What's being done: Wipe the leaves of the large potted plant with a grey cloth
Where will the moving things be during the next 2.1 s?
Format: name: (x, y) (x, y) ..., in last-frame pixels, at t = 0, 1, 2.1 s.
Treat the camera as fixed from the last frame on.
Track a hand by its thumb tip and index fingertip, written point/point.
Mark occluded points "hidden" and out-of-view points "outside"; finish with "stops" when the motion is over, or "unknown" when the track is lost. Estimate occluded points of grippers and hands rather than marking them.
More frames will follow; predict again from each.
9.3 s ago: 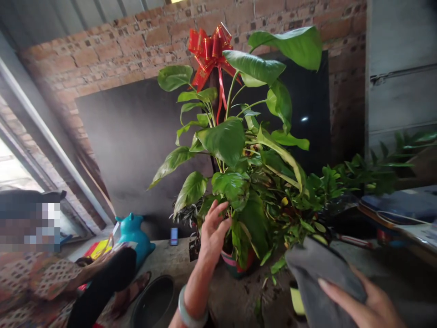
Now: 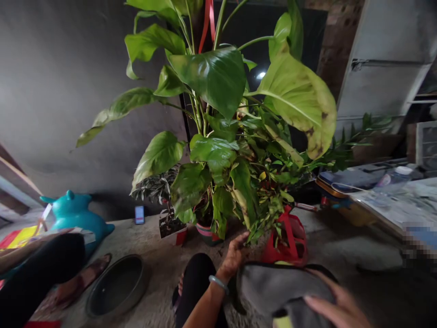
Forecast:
grey cloth: (285, 292) (303, 239) (346, 239)
left hand: (253, 249)/(250, 234) (251, 251)/(253, 239) (226, 241)/(247, 241)
right hand: (312, 288)/(308, 270) (295, 224)/(299, 212) (332, 211)/(336, 206)

